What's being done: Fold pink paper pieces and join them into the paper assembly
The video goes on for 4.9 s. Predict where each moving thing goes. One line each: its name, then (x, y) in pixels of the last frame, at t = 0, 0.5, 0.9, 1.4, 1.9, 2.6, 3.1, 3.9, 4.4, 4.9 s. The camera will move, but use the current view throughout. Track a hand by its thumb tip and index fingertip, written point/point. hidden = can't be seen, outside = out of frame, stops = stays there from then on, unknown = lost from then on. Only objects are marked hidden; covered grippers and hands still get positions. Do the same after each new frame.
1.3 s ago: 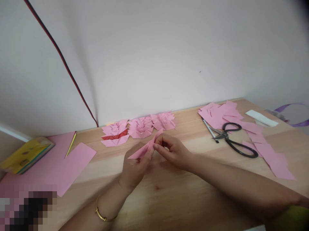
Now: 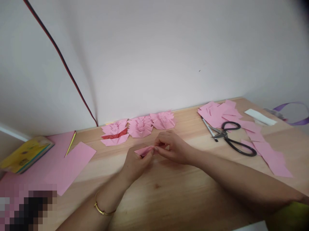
folded pink paper piece: (148, 150) (149, 144) (148, 144) (150, 146) (151, 143) (153, 148) (157, 144) stops
left hand: (154, 150)/(157, 155) (157, 151)/(155, 154) (159, 153)/(157, 158) (161, 156)/(159, 161) (148, 144)/(152, 153) (147, 148)/(150, 143) (156, 156)/(158, 152) stops
right hand: (156, 149)/(158, 150) (156, 144)/(159, 148) (155, 145)/(157, 148) (155, 146)/(157, 148) (156, 142)/(159, 146) (159, 144)/(160, 146) (160, 139)/(157, 140) (162, 147)/(163, 150) (162, 146)/(161, 145) (164, 146)/(161, 144)

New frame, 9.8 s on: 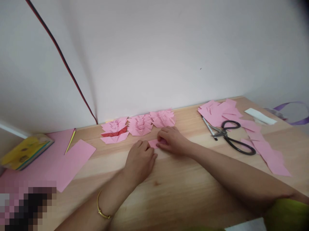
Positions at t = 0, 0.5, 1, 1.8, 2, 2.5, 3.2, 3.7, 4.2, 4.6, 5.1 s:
folded pink paper piece: (153, 144) (155, 146) (154, 147) (155, 147) (153, 147) (151, 144) (150, 138) (148, 139) (149, 140) (146, 141) (146, 141)
left hand: (155, 153)/(153, 155) (155, 153)/(152, 157) (156, 153)/(153, 147) (153, 150)/(150, 147) (152, 149)/(151, 143) (147, 142)/(147, 142) (150, 144)/(150, 146) (152, 145)/(153, 142) (152, 144)/(154, 140) (153, 146)/(154, 141) (150, 143)/(149, 137)
right hand: (158, 145)/(160, 141) (157, 148)/(156, 142) (158, 151)/(159, 144) (158, 150)/(161, 146) (157, 149)/(160, 149) (157, 146)/(162, 148) (155, 145)/(157, 147) (155, 145)/(154, 143) (157, 140)/(160, 138) (155, 143)/(156, 142) (156, 146)/(154, 146)

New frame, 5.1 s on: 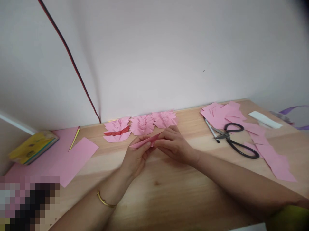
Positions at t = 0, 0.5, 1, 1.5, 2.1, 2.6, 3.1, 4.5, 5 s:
folded pink paper piece: (148, 141) (150, 140) (150, 141) (151, 141) (146, 141) (147, 141) (149, 144) (152, 147) (152, 147)
left hand: (151, 143)/(151, 137) (152, 144)/(149, 138) (154, 145)/(152, 141) (154, 147)/(154, 141) (152, 147)/(151, 138) (153, 146)/(154, 140) (151, 142)/(157, 142) (151, 145)/(158, 146) (151, 148)/(158, 143)

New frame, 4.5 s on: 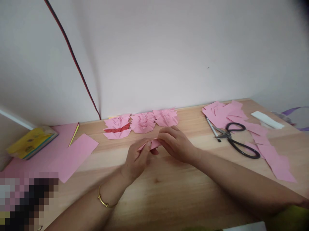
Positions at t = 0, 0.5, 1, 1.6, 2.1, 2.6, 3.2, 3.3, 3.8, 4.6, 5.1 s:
left hand: (152, 142)/(160, 144) (152, 145)/(159, 141) (150, 141)/(155, 145) (157, 145)/(156, 146) (158, 146)/(158, 147) (148, 136)/(155, 144) (161, 150)/(159, 149) (161, 149)/(160, 151) (161, 150)/(159, 154) (163, 156)/(166, 154) (163, 156)/(166, 155)
right hand: (161, 140)/(159, 141) (160, 142)/(159, 142) (161, 145)/(160, 147) (159, 144)/(160, 147) (158, 145)/(160, 149) (158, 142)/(162, 147) stops

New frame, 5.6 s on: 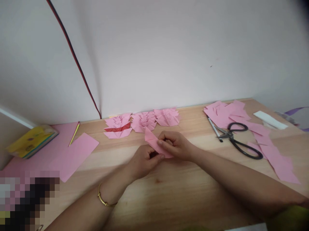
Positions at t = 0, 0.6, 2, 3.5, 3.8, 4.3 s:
folded pink paper piece: (156, 144) (153, 139) (152, 143) (149, 142) stops
left hand: (164, 156)/(165, 159) (154, 143)/(153, 146) (156, 143)/(156, 146) (156, 142)/(159, 142) (155, 141)/(157, 143) (154, 141)/(156, 144)

